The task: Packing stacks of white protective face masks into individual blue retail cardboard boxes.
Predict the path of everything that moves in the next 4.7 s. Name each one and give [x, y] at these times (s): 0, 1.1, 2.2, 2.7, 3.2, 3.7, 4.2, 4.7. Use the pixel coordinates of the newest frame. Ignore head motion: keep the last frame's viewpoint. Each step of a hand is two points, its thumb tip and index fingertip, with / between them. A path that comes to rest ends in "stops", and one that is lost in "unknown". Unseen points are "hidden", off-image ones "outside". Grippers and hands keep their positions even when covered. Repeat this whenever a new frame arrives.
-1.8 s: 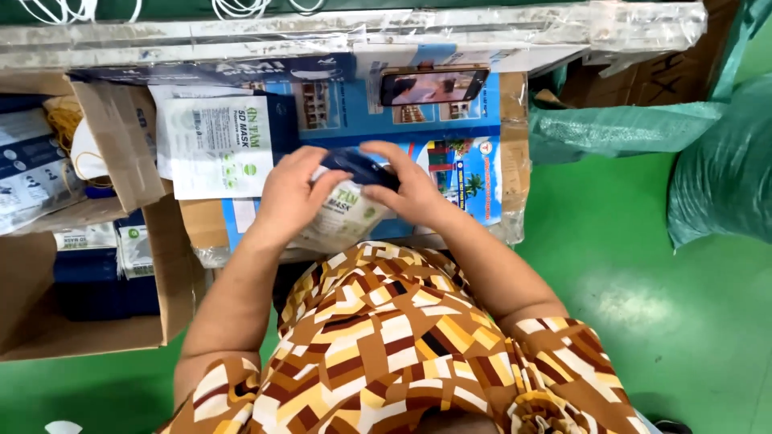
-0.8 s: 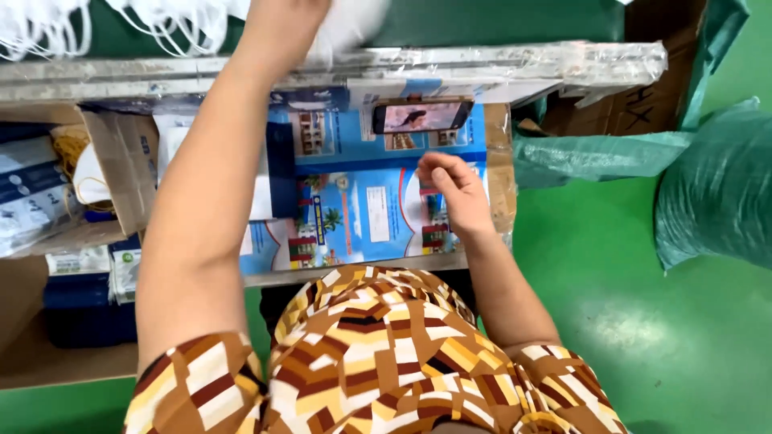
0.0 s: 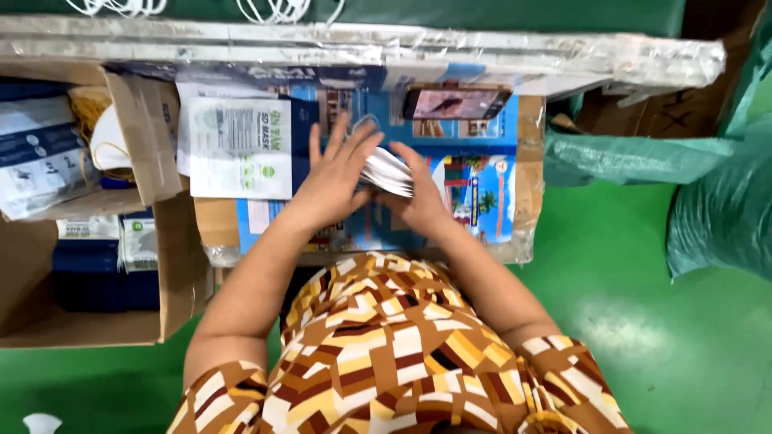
white and blue mask pouch: [251, 147] [233, 134] [356, 204] [360, 214] outside hidden hidden hidden
stack of white face masks: [277, 10] [277, 10] [277, 10] [277, 10] [330, 99] [370, 166] [385, 174] [396, 185]
left hand: [368, 188]/[377, 131] [286, 127]/[278, 133] [363, 174]/[361, 172] [362, 182]/[359, 175] outside [350, 198]/[354, 153] [376, 194]/[384, 142] [342, 174]/[340, 136]
right hand: [383, 185]/[403, 140] [391, 197]/[385, 179] [369, 209]/[362, 192] [380, 187]/[381, 183] [453, 154]/[444, 138] [382, 187]/[386, 152] [370, 202]/[386, 146] [415, 197]/[406, 177]

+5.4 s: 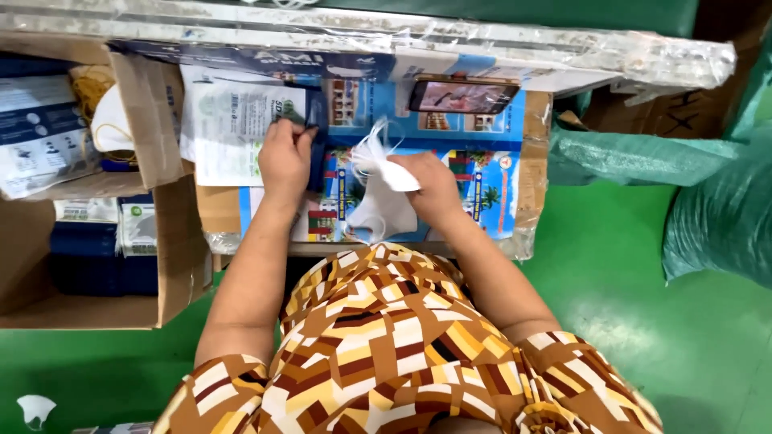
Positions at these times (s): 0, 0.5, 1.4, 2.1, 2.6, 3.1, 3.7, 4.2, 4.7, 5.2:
white and blue mask pouch: [251, 133] [256, 132] [269, 126] [321, 146] [349, 186] [356, 195] [362, 219] [565, 30] hidden hidden
stack of white face masks: hidden hidden hidden hidden hidden [308, 0] [308, 0] [308, 0] [353, 4] [387, 183]
left hand: [309, 132]/[300, 132] [367, 186]/[356, 168] [323, 154]/[317, 117] [367, 177]/[358, 176] [360, 166]/[352, 134] [352, 171]/[344, 171] [362, 200]/[360, 193] unknown
right hand: [402, 180]/[390, 160] [423, 185]/[416, 164] [389, 214]/[381, 177] [375, 176]/[377, 160] [377, 209]/[368, 197] [376, 221]/[371, 203] [377, 201]/[371, 192] [491, 130]/[482, 112] [434, 164]/[433, 142] [386, 202]/[392, 158]

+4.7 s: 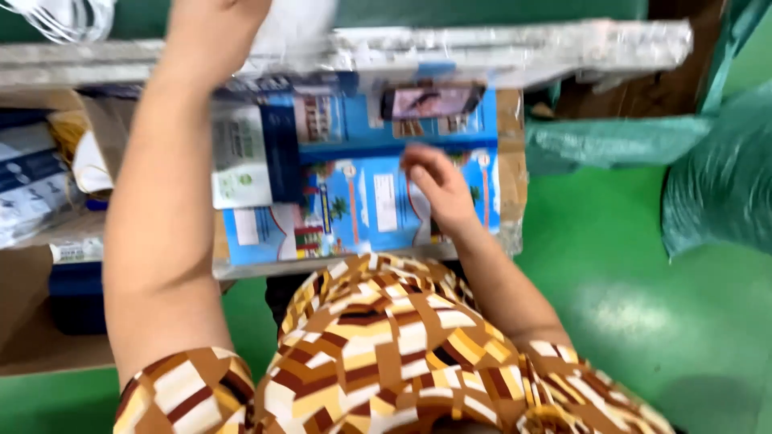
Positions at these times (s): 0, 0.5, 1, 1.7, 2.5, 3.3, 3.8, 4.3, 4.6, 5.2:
white and blue mask pouch: [251, 154] [251, 154] [251, 154] [222, 150] [330, 191] [352, 210] [356, 172] [473, 29] stops
stack of white face masks: [293, 30] [360, 196] [373, 202] [376, 170] [368, 176] hidden hidden hidden hidden hidden
stack of white face masks: hidden hidden [238, 23] [238, 23] [238, 23] [238, 23] [238, 23] [318, 100] [362, 142] [368, 192]
left hand: [278, 20]/[275, 3] [348, 219]/[327, 148] [372, 207]/[370, 175] [275, 143]/[267, 132] [340, 178]/[333, 168] [335, 183]/[330, 175] [320, 139]/[313, 130] unknown
right hand: [415, 169]/[412, 148] [372, 211]/[371, 168] [364, 211]/[367, 173] [391, 186]/[387, 164] [359, 205]/[353, 193] [364, 203]/[359, 179] [412, 174]/[404, 163] [413, 177]/[400, 163] [393, 176]/[403, 117] [359, 211]/[368, 166]

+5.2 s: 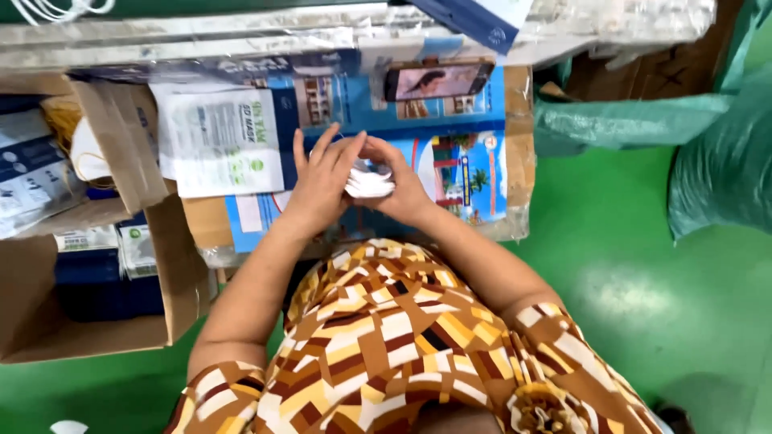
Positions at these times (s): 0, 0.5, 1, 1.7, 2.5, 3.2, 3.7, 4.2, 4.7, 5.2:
white and blue mask pouch: [232, 141] [213, 142] [221, 139] [337, 170] [351, 213] [361, 213] [349, 194] outside stops
stack of white face masks: [369, 181] [486, 268] [359, 190] [374, 169] hidden hidden hidden hidden hidden hidden
stack of white face masks: [60, 10] [60, 10] [60, 10] [60, 10] [60, 10] [60, 10] [60, 10] [247, 92] [358, 141] [365, 168]
left hand: [356, 195]/[361, 139] [296, 153]/[281, 130] [282, 140]/[275, 144] [337, 168]/[330, 152] [347, 188]/[342, 174] [347, 191]/[349, 181] [326, 170]/[331, 164] outside [348, 166]/[354, 143] [355, 185]/[353, 132]
right hand: [359, 201]/[368, 155] [430, 214]/[410, 204] [378, 197]/[366, 181] [361, 198]/[356, 189] [361, 198]/[359, 163] [361, 198]/[355, 181] [378, 189]/[380, 181] [395, 167]/[388, 141] [379, 169]/[385, 116] [365, 195]/[374, 141]

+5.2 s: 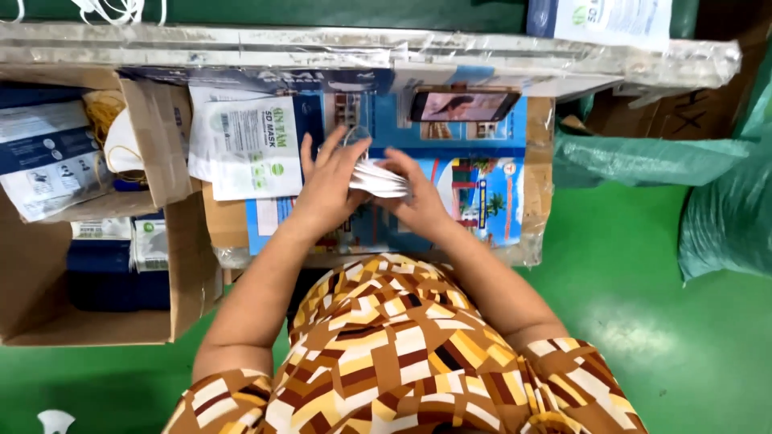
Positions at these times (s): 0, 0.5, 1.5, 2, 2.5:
white and blue mask pouch: [259, 147] [259, 147] [322, 140] [350, 203] [359, 204]
stack of white face masks: [379, 178] [394, 199] [387, 165] [362, 183] hidden
left hand: [365, 195]/[368, 142] [369, 214]/[390, 175] [343, 185]/[329, 183] [337, 171]/[328, 152] [330, 173]/[328, 176]
right hand: [375, 205]/[388, 153] [382, 211]/[380, 194] [371, 173]/[375, 160] [355, 208]/[357, 195] [358, 224]/[352, 202]

